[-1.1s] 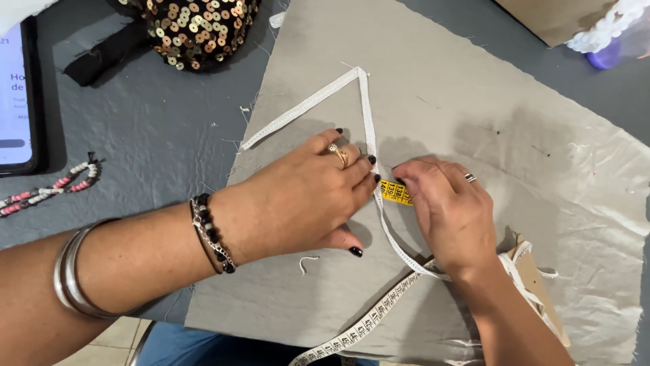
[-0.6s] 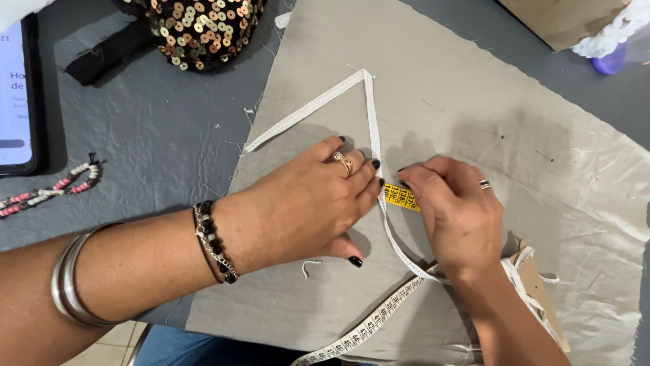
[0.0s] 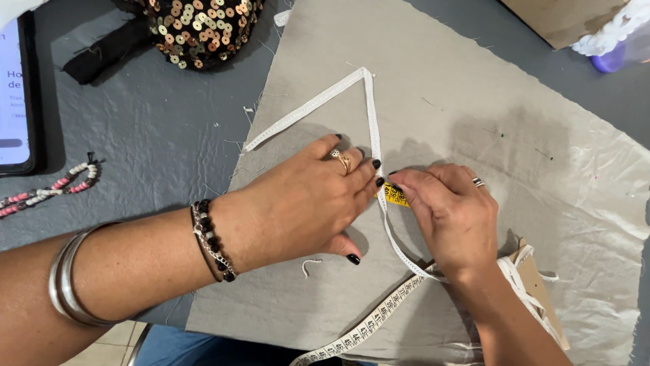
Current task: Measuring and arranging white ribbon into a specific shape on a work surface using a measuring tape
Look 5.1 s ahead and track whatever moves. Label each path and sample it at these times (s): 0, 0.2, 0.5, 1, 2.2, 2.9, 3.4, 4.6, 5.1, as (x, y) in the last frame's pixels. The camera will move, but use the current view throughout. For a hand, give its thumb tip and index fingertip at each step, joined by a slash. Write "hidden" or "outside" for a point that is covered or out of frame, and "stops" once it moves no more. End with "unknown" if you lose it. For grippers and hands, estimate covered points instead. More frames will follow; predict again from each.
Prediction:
left hand: (358, 257)/(376, 181) (357, 257)/(375, 180) (356, 257)/(376, 179) (355, 257)/(375, 181) (358, 278)/(371, 180) (358, 271)/(372, 181) (357, 271)/(368, 183) (354, 267)/(372, 182) (352, 266)/(373, 181)

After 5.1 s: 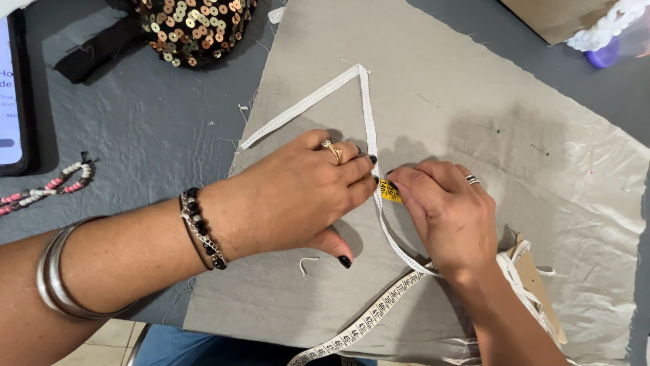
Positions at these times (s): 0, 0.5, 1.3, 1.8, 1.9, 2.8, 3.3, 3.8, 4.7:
right hand: (401, 181)/(397, 173) (408, 175)/(395, 175) (413, 173)/(392, 176) (400, 178)/(396, 176) (401, 178)/(396, 176) (401, 177)/(392, 176) (400, 176)/(390, 176) (395, 182)/(391, 177) (409, 189)/(408, 182)

